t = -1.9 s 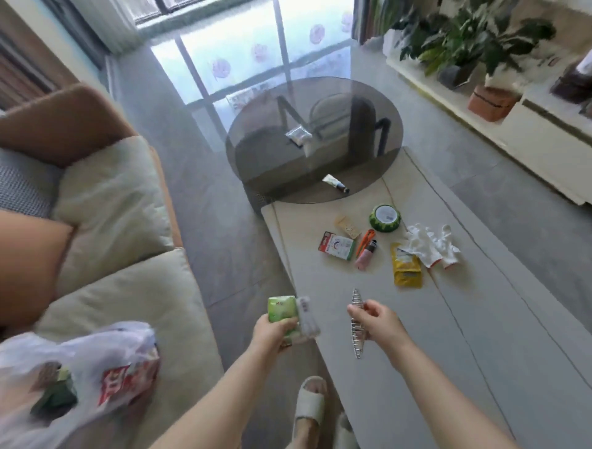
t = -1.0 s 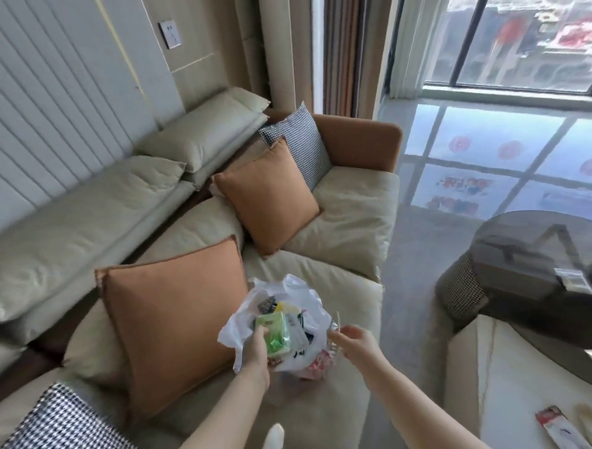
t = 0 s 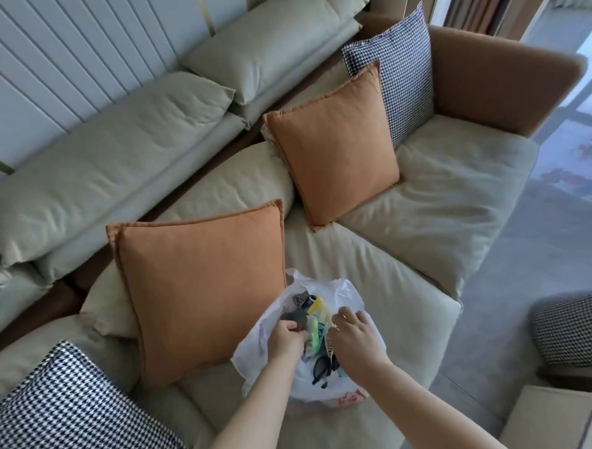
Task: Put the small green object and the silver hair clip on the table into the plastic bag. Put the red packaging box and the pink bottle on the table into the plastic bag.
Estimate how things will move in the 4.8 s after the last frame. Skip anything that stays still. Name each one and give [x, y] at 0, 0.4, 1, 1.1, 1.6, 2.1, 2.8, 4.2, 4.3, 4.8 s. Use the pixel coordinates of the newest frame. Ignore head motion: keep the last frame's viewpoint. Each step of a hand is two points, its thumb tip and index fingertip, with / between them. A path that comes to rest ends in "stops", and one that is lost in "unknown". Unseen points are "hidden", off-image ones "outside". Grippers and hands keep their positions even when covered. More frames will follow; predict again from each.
red and white packaging box: outside outside outside outside outside outside outside outside [438, 446] [291, 362]
pink tube with black cap: outside outside outside outside outside outside outside outside outside [331, 380]
left hand: [306, 331]/[297, 324] [323, 369]/[321, 361] outside outside outside outside outside outside [422, 446]/[425, 439] [289, 371]/[289, 362]
right hand: [354, 372]/[346, 360] [355, 399]/[344, 374] outside outside outside outside outside outside outside [334, 385]/[327, 398]

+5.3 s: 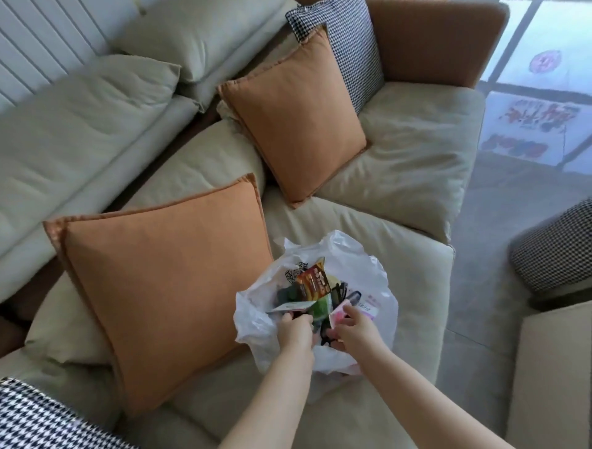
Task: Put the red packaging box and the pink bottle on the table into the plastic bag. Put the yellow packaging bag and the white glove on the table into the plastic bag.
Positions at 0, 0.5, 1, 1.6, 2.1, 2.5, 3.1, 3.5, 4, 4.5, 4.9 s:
red and white packaging box: [294, 307] [287, 322] stops
pink tube with black cap: [340, 315] [378, 310] hidden hidden hidden hidden hidden hidden hidden hidden hidden
yellow sachets: outside outside outside outside outside outside outside outside outside outside [425, 425]
left hand: [309, 320]/[307, 310] [442, 378]/[449, 382] outside outside outside outside outside outside outside outside outside
right hand: [338, 328]/[332, 308] [468, 389]/[464, 384] outside outside outside outside outside outside outside outside outside

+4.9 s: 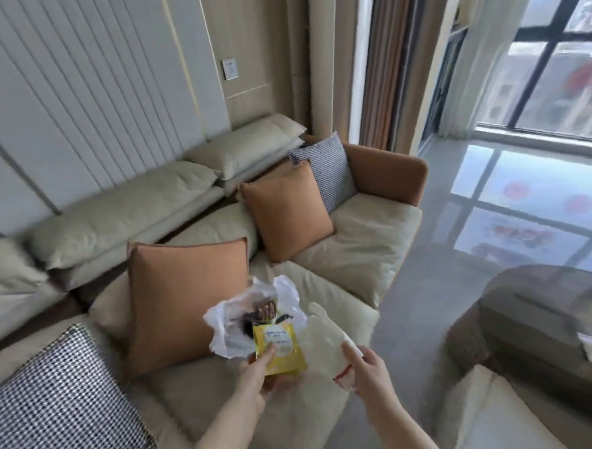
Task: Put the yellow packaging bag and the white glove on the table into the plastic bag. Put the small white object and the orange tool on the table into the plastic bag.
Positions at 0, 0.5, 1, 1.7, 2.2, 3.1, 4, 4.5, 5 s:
yellow sachets: [278, 347] [239, 320] [250, 321] stops
white glove: [329, 347] [259, 316] [274, 307] [261, 317] stops
small beige remote control: outside outside outside outside outside outside outside outside [482, 379]
orange utility knife: outside outside outside outside outside outside outside outside [535, 414]
left hand: [278, 347]/[275, 348] [230, 309]/[223, 308] [233, 300]/[235, 302] [287, 308]/[289, 307] [420, 388]/[414, 387] outside outside outside [485, 399]/[473, 375]
right hand: [343, 345]/[339, 359] [258, 310]/[258, 314] [266, 299]/[270, 298] [315, 313]/[319, 313] [469, 423]/[476, 441] outside outside outside [539, 433]/[531, 422]

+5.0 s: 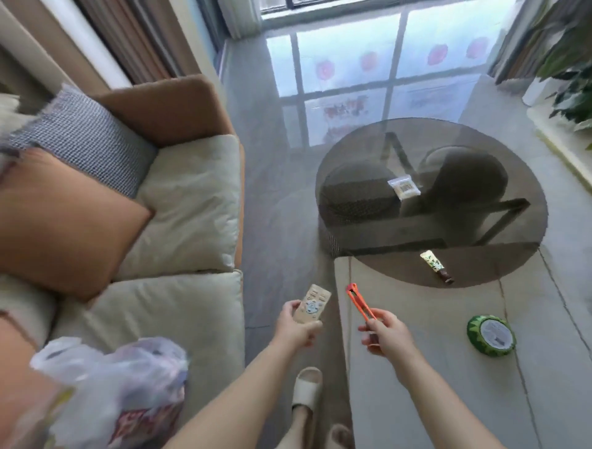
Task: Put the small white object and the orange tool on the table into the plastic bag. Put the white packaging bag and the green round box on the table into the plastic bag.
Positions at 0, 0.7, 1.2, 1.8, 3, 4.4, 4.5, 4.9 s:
small beige remote control: [312, 305] outside [5, 441] [15, 433] hidden hidden hidden hidden
orange utility knife: [362, 306] [54, 399] [55, 404] [80, 378] stops
white bag of cotton swabs: [404, 188] [404, 188] [404, 188] [404, 188] [404, 188] [410, 187] [410, 188] [409, 199]
left hand: [320, 324]/[306, 305] outside outside/[12, 448] [39, 434]/[47, 416] [326, 258]/[317, 263] [405, 193]/[426, 189] [408, 193]/[430, 188] [413, 199]/[417, 192]
right hand: [370, 322]/[363, 314] [54, 415]/[59, 421] [48, 422]/[35, 430] [56, 408]/[68, 399] [385, 264]/[393, 264] [419, 257]/[434, 240] [419, 263]/[438, 242] [430, 266]/[446, 250]

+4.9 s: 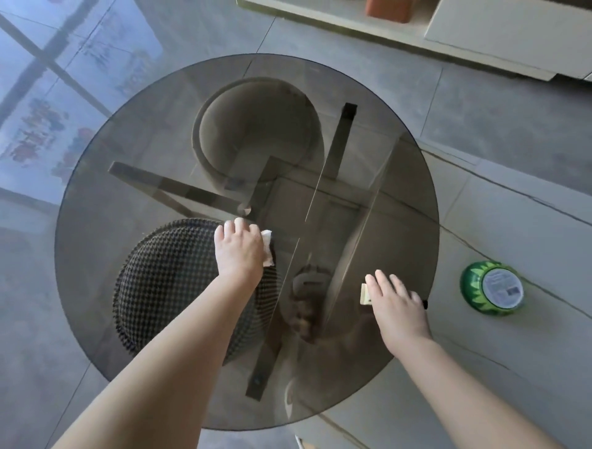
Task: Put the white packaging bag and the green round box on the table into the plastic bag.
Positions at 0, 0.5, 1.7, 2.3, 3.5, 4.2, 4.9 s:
white bag of cotton swabs: [253, 246] [380, 324] [531, 418] outside hidden hidden hidden
leaf-patterned hand cream tube: [392, 297] [416, 300] [446, 375] outside hidden hidden outside
green round container: [493, 288] [493, 288] [485, 284] outside hidden hidden hidden
left hand: [260, 247]/[250, 230] [361, 303]/[360, 305] [465, 367]/[452, 365] outside unknown
right hand: [386, 310]/[371, 265] [420, 297]/[419, 296] [470, 312]/[479, 258] outside/[484, 412] unknown

